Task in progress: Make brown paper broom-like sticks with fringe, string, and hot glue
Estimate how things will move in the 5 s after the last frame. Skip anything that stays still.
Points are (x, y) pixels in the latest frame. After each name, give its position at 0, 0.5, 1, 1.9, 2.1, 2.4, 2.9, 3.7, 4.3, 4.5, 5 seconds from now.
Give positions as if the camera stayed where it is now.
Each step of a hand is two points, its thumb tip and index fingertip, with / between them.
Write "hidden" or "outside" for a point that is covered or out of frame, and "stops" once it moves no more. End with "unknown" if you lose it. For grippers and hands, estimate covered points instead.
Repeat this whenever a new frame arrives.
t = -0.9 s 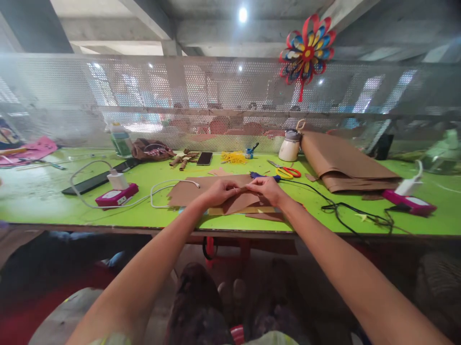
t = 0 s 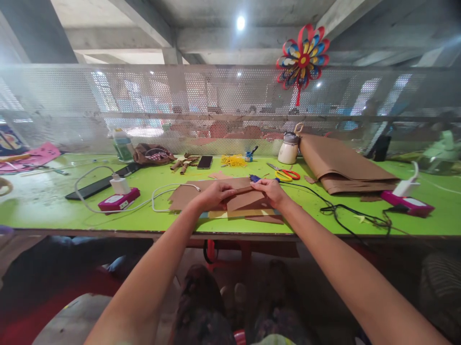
small folded brown paper piece: (243, 198) (245, 196) (243, 190) (238, 208) stops
left hand: (239, 193)/(236, 199) (238, 190)/(235, 197) (233, 183)/(235, 184) (235, 202)/(238, 201) (239, 202)/(239, 202) (231, 202)/(238, 202) (226, 205)/(240, 203) (234, 202)/(234, 204) (229, 208)/(230, 208) (226, 203)/(229, 205) (242, 197)/(235, 206)
right hand: (250, 185)/(254, 189) (250, 192)/(241, 182) (248, 187)/(240, 186) (243, 203)/(242, 204) (243, 203)/(242, 204) (249, 201)/(246, 203) (256, 205)/(249, 205) (246, 202)/(246, 204) (246, 208)/(248, 207) (246, 209)/(246, 206) (251, 200)/(248, 203)

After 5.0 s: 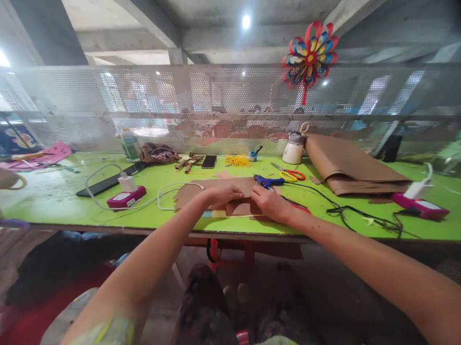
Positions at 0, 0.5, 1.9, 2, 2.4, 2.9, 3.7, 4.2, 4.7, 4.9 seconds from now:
small folded brown paper piece: (241, 206) (243, 205) (242, 193) (241, 198) (246, 196) (245, 206) (237, 210) stops
left hand: (246, 197)/(238, 205) (244, 195)/(242, 201) (239, 197)/(245, 202) (239, 201)/(248, 206) (228, 168)/(233, 173) (236, 196)/(236, 198) (241, 204)/(239, 205) (239, 204)/(237, 205) (227, 207)/(237, 206) (224, 206)/(231, 207)
right hand: (255, 200)/(252, 204) (245, 194)/(248, 199) (248, 202)/(240, 196) (246, 201)/(243, 201) (245, 189)/(247, 193) (245, 200)/(246, 203) (243, 205)/(242, 206) (246, 204)/(246, 207) (252, 207)/(247, 208) (253, 206)/(248, 207)

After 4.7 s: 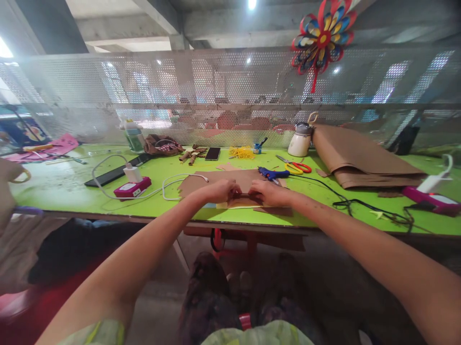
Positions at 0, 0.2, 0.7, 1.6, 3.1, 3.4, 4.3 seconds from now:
small folded brown paper piece: (243, 199) (242, 199) (243, 199) (242, 200) (248, 189) stops
left hand: (230, 198)/(240, 197) (228, 197)/(235, 198) (228, 196)/(234, 200) (254, 192)/(250, 198) (245, 187)/(243, 191) (243, 189)/(240, 192) (248, 187)/(254, 194)
right hand: (256, 198)/(251, 199) (257, 197)/(251, 198) (254, 209)/(254, 201) (255, 210)/(256, 194) (256, 184)/(256, 186) stops

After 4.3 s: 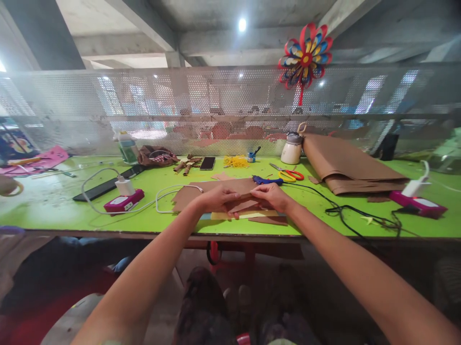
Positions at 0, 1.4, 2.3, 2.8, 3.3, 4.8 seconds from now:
left hand: (243, 198)/(249, 204) (239, 192)/(230, 201) (240, 185)/(239, 186) (235, 204)/(233, 205) (243, 204)/(241, 204) (227, 208)/(232, 209)
right hand: (251, 194)/(250, 195) (258, 181)/(250, 187) (246, 200)/(253, 204) (244, 205)/(244, 207) (246, 204)/(245, 205) (250, 217)/(253, 211)

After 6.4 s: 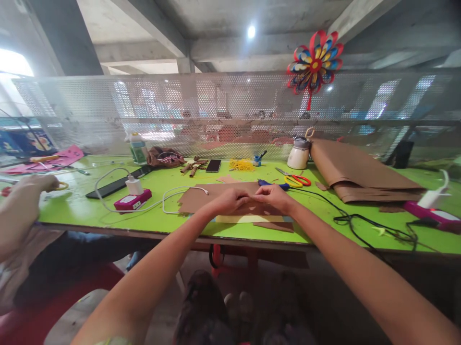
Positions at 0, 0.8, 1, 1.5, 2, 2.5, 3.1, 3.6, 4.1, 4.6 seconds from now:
left hand: (251, 199)/(251, 204) (249, 201)/(246, 206) (248, 200)/(243, 206) (247, 196)/(240, 205) (250, 204)/(256, 217) (249, 193)/(252, 189) (240, 208)/(241, 210) (248, 210)/(246, 210) (241, 209)/(244, 209) (237, 210)/(245, 212)
right hand: (252, 198)/(256, 200) (257, 195)/(262, 200) (257, 195)/(262, 200) (259, 200)/(253, 192) (258, 204)/(253, 202) (259, 202)/(256, 206) (252, 210)/(251, 210) (252, 210)/(253, 212) (260, 210)/(258, 211) (264, 211)/(260, 212)

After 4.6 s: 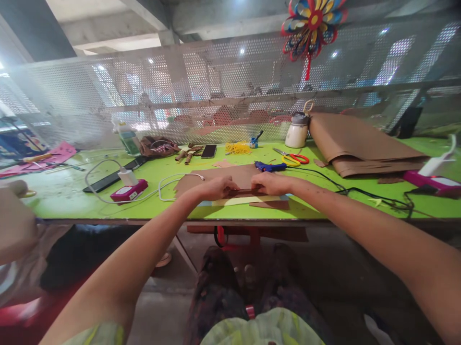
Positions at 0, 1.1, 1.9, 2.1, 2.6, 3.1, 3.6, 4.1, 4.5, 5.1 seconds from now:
small folded brown paper piece: (243, 193) (239, 192) (243, 187) (242, 186) (242, 189) (247, 182) (253, 177) (235, 156) (233, 155) (229, 161)
left hand: (232, 193)/(240, 195) (250, 187)/(246, 192) (246, 184)/(244, 190) (246, 183)/(243, 189) (243, 187)/(236, 195) (251, 184)/(251, 185) (256, 178)/(252, 180) (241, 157)/(238, 159) (236, 156)/(235, 158) (231, 161)/(230, 162)
right hand: (259, 192)/(255, 194) (253, 205)/(253, 193) (249, 180)/(246, 177) (244, 182)/(248, 186) (244, 182)/(251, 185) (252, 165)/(254, 171) (255, 158)/(258, 164) (273, 168)/(276, 171) (288, 185)/(288, 187) (281, 156)/(282, 153)

